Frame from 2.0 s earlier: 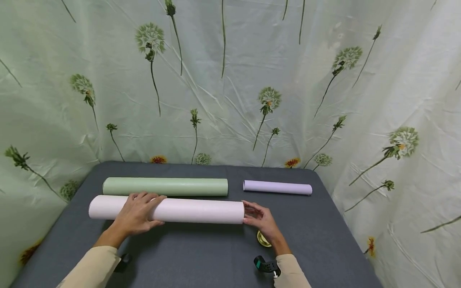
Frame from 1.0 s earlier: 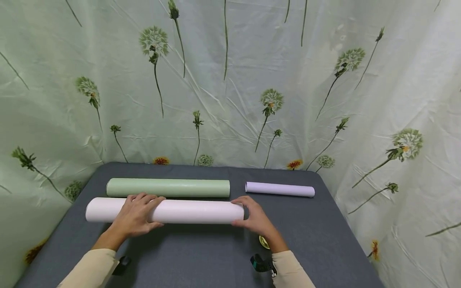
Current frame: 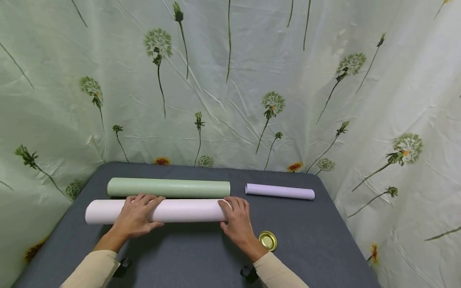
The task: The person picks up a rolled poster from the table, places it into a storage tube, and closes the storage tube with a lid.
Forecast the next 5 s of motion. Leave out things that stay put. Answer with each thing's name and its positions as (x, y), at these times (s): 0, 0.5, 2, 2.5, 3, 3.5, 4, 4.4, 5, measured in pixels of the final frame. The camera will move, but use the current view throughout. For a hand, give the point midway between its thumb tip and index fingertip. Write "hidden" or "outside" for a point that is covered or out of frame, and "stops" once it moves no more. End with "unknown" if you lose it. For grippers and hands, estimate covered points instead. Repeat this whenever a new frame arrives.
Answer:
left hand: (159, 213) (157, 217) (154, 216) (155, 215) (162, 209) (162, 191) (168, 183) (166, 183) (166, 188)
right hand: (217, 214) (214, 216) (207, 215) (207, 215) (208, 214) (240, 200) (276, 196) (287, 193) (288, 194)

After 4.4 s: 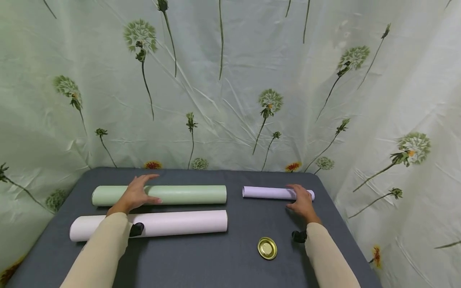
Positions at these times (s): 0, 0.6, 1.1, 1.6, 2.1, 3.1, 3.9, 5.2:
light green storage tube: (160, 194) (160, 195) (159, 195) (159, 196) (159, 195) (158, 195) (147, 191) (139, 192)
left hand: (157, 190) (157, 195) (157, 197) (158, 197) (157, 197) (157, 197) (146, 193) (137, 194)
right hand: (286, 196) (287, 196) (286, 197) (285, 197) (285, 197) (291, 190) (293, 190) (282, 195)

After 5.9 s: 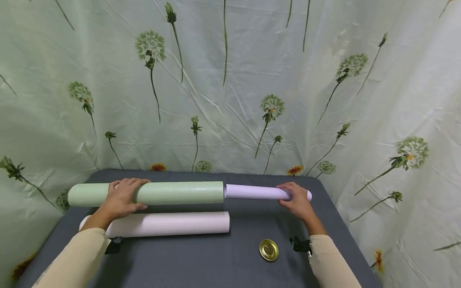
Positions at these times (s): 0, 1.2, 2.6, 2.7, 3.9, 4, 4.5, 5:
rolled lavender poster: (268, 193) (260, 195) (249, 196) (248, 196) (241, 196) stops
right hand: (277, 195) (267, 198) (252, 199) (252, 198) (238, 198) (237, 198) (233, 199) (228, 199)

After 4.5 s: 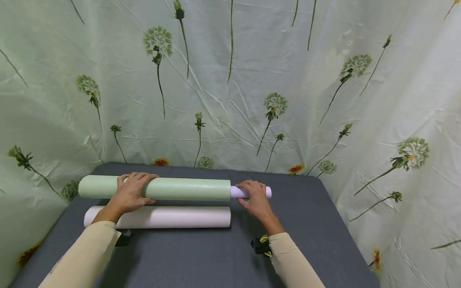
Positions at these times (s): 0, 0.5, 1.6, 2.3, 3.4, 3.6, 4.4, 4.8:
right hand: (235, 195) (230, 195) (261, 189) (264, 196) (258, 197) (257, 197) (248, 198) (245, 199)

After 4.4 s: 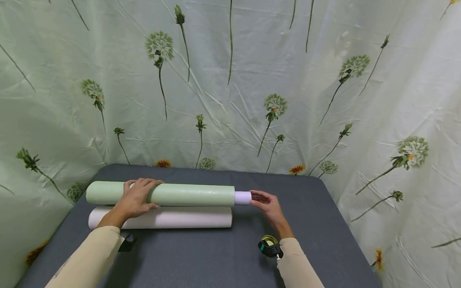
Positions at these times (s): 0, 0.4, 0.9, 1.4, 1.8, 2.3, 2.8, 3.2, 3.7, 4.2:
right hand: (249, 198) (246, 199) (241, 200) (238, 201) (236, 200) (234, 201) (240, 202) (257, 210) (263, 235) (263, 245)

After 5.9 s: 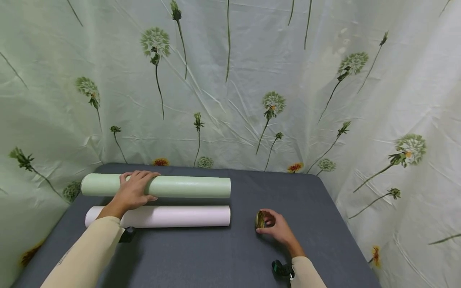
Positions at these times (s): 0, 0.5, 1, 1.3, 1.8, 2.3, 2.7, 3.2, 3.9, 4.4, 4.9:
gold metal lid: (260, 221) (255, 210) (252, 201) (250, 196) (246, 191) (243, 186) (240, 183) (238, 185) (238, 187) stops
right hand: (256, 222) (251, 211) (249, 202) (248, 196) (243, 192) (241, 187) (237, 184) (235, 185) (236, 186) stops

